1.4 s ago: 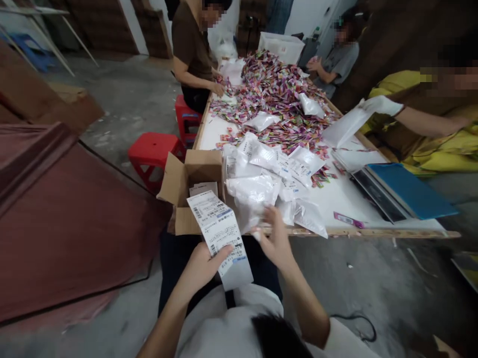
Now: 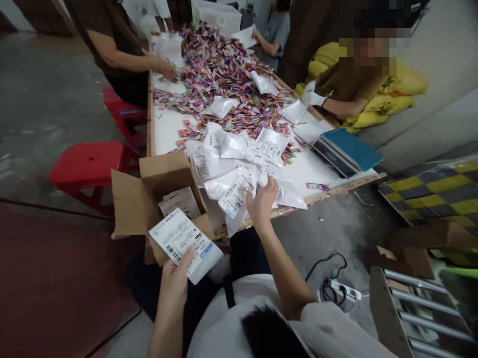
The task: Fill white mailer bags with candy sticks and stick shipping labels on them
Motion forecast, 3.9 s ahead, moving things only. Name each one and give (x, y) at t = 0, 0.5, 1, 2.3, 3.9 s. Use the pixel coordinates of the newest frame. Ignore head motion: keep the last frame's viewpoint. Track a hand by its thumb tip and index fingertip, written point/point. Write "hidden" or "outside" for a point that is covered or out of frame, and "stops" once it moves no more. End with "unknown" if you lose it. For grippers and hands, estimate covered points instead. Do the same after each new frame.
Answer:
strip of shipping labels: (183, 244) (182, 242) (183, 250) (200, 240) (179, 196)
white mailer bag: (289, 195) (289, 196) hidden (259, 186) (259, 186)
left hand: (195, 245)/(194, 242) (192, 246)/(191, 241) (190, 253)/(189, 249) (202, 243)/(209, 247) (173, 198)/(161, 188)
right hand: (242, 191)/(259, 178) (264, 186)/(279, 179) unknown

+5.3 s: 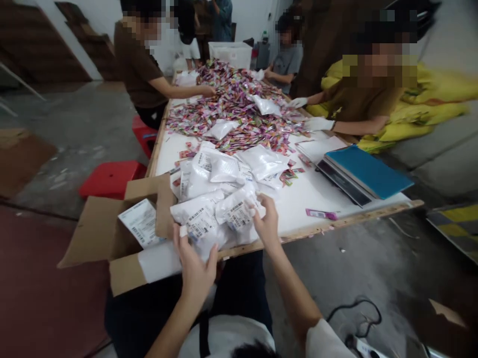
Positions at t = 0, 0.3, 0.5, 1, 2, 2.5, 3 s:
strip of shipping labels: (146, 229) (146, 229) (143, 240) (138, 283) (149, 253) (161, 266) (145, 318)
left hand: (214, 244)/(185, 225) (145, 270)/(118, 269) (163, 270)/(145, 268) (152, 311)/(160, 292) (129, 223)/(139, 221) (142, 203)/(141, 207) (75, 291)/(103, 310)
right hand: (251, 207)/(254, 195) (205, 246)/(205, 241) (179, 269)/(187, 256) (179, 348)/(183, 303) (146, 260)/(159, 224) (172, 325)/(179, 277) outside/(171, 346)

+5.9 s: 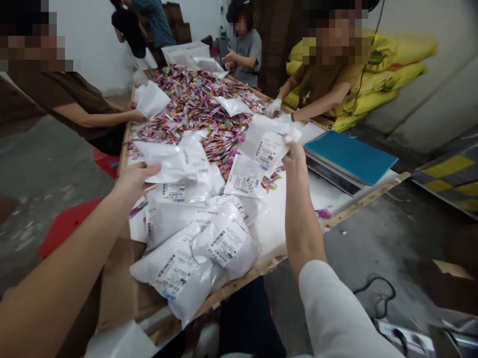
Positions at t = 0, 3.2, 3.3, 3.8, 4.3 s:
white mailer bag: (178, 272) (178, 272) (178, 272) (178, 272) (194, 268)
white mailer bag: hidden hidden hidden (147, 309) (225, 238)
left hand: (164, 171)/(162, 168) outside outside outside (183, 250)/(180, 242)

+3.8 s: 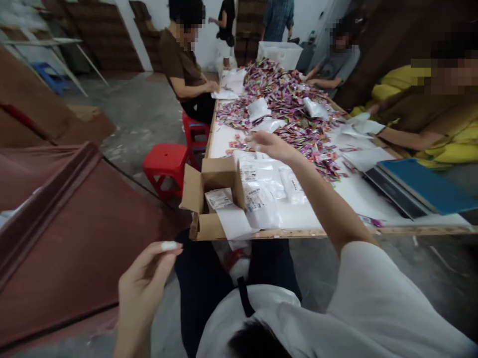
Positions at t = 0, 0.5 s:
white mailer bag: (293, 186) (329, 178)
left hand: (173, 254)/(173, 249) (259, 191)/(256, 186)

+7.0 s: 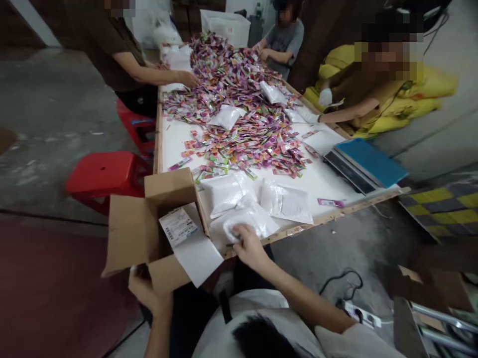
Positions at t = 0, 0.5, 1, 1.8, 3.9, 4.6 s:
strip of shipping labels: (189, 242) (189, 242) (189, 239) (192, 252) (172, 233) (168, 243)
white shipping label: hidden hidden hidden hidden (347, 258) (244, 217)
left hand: (154, 260)/(149, 261) (167, 318)/(168, 311) (175, 266)/(182, 258) (206, 302)/(204, 289) (192, 253)/(186, 252) (189, 254)/(183, 250)
right hand: (237, 242)/(228, 227) (218, 273)/(218, 258) (209, 262)/(214, 260) (196, 272)/(203, 247) (305, 233)/(280, 231) (245, 217)/(244, 200)

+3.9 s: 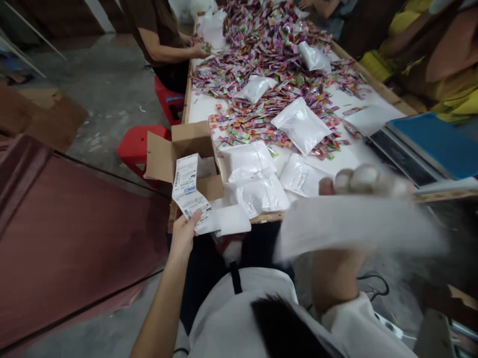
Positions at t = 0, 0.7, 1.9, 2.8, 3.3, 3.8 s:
strip of shipping labels: (191, 197) (187, 203) (208, 210) (186, 198) (181, 175) (171, 193)
white shipping label: (358, 227) (258, 192) stops
white shipping label: hidden hidden hidden (370, 155) (296, 194) (293, 189)
left hand: (204, 211)/(201, 212) (201, 211)/(197, 208) (219, 219)/(218, 221) (196, 196)/(192, 193) (182, 165)/(184, 161) (183, 185)/(178, 185)
right hand: (314, 196)/(286, 195) (258, 192)/(260, 176) (234, 236)/(230, 237) (349, 145)/(346, 142) (278, 192)/(280, 175) (307, 136)/(303, 124)

